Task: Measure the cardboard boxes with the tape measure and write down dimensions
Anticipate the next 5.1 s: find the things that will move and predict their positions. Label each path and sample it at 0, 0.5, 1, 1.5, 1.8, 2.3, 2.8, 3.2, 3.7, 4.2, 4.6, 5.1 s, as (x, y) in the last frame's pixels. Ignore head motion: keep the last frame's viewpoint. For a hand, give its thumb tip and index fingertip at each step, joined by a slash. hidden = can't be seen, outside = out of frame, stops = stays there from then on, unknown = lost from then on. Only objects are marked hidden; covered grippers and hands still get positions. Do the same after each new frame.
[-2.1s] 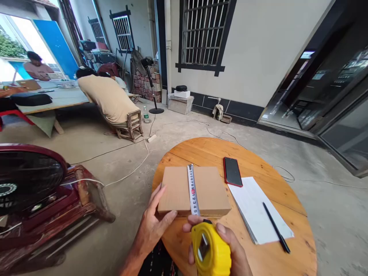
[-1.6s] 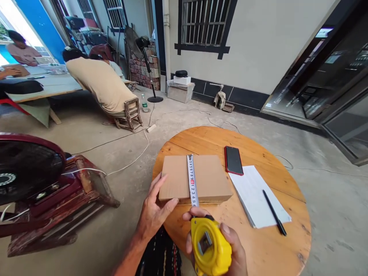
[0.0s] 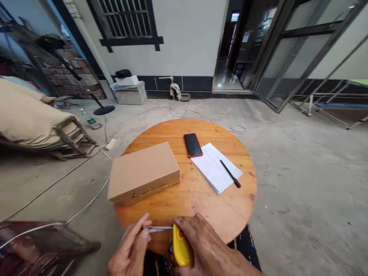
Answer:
yellow tape measure: (182, 246) (153, 187) (138, 165) stops
black pen: (231, 174) (231, 174) (231, 174) (231, 174) (228, 168) (218, 182) (195, 143) (188, 150) (188, 150) (182, 160) (202, 159) (229, 183)
white paper sheets: (216, 168) (216, 168) (216, 168) (216, 168) (214, 167) (207, 176) (210, 179) (210, 181) (211, 181) (209, 178) stops
left hand: (151, 230)/(152, 218) (130, 241)/(138, 224) (129, 224)/(111, 208) (137, 213)/(110, 200) (224, 198)/(221, 180) (206, 204)/(207, 187) (204, 201)/(207, 187) (205, 202)/(206, 187) (205, 201)/(207, 186) (102, 191)/(97, 181) (120, 194)/(106, 185) (213, 206)/(214, 203)
right hand: outside/(170, 222) (147, 204)/(139, 173) (156, 165)/(159, 150) (199, 177)/(197, 167) (228, 170)/(226, 163) (222, 186)/(219, 185) (195, 151)/(194, 144) (189, 156)/(186, 150) (189, 155)/(187, 151) (177, 164)/(174, 168) (198, 163)/(194, 164) (225, 179)/(217, 182)

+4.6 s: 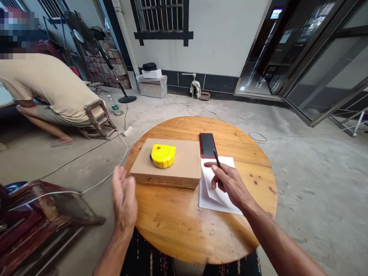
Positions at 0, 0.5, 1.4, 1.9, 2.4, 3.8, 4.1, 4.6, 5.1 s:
black pen: (218, 160) (247, 194) (299, 222) (251, 190) (231, 186) stops
left hand: (129, 180)/(117, 167) (222, 215)/(223, 211) (211, 213)/(220, 205) (212, 208)/(219, 202) (209, 202)/(214, 191) stops
right hand: (214, 164)/(207, 165) (241, 188)/(230, 189) (298, 211)/(275, 193) (233, 181)/(228, 181) (216, 180)/(213, 182) stops

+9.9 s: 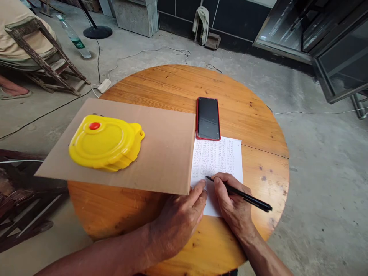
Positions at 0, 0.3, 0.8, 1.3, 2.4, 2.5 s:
black pen: (240, 194) (240, 194) (240, 195) (246, 196) (227, 185) (227, 185)
left hand: (199, 202)/(208, 192) (199, 203)/(207, 192) (199, 203)/(208, 192) (200, 203)/(207, 196) (199, 239)/(202, 216) (199, 245)/(202, 221)
right hand: (217, 179)/(212, 183) (217, 179)/(212, 182) (217, 181)/(212, 185) (229, 179)/(224, 168) (240, 200)/(234, 185) (234, 204)/(229, 189)

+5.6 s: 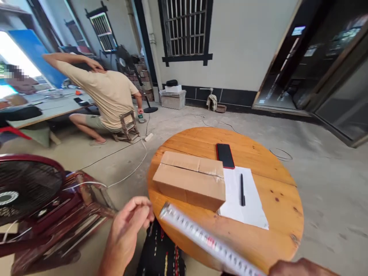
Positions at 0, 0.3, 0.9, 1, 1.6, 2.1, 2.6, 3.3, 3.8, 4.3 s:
brown cardboard box: (190, 179) (188, 183) (188, 181) (189, 181) (186, 188) (185, 184) (183, 177) (181, 173) stops
yellow tape measure: hidden (278, 206) (253, 181) (254, 182) (248, 198) (225, 170) (235, 174) (240, 208) (183, 247) (235, 220)
left hand: (147, 206)/(148, 207) (157, 180)/(152, 167) (162, 176)/(155, 164) (162, 176)/(156, 164) (160, 183)/(155, 173) (163, 192)/(155, 174) (161, 195)/(146, 172) (154, 180)/(148, 166) (158, 179)/(157, 169) (160, 181)/(147, 166)

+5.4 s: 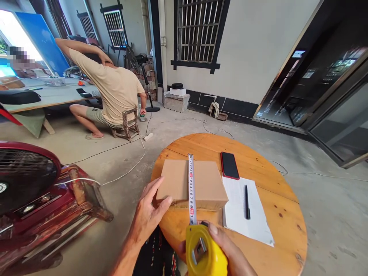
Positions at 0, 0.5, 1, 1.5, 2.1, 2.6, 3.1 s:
brown cardboard box: (191, 182) (193, 183) (193, 183) (190, 186) (190, 186) (190, 180) (188, 174)
yellow tape measure: (220, 256) (205, 264) (219, 266) (233, 267) (189, 176) (193, 168) (193, 168)
left hand: (168, 196)/(164, 178) (169, 196)/(165, 178) (166, 193)/(160, 176) (154, 197)/(157, 194) (161, 191)/(157, 177) (164, 184)/(159, 171) (162, 195)/(157, 179)

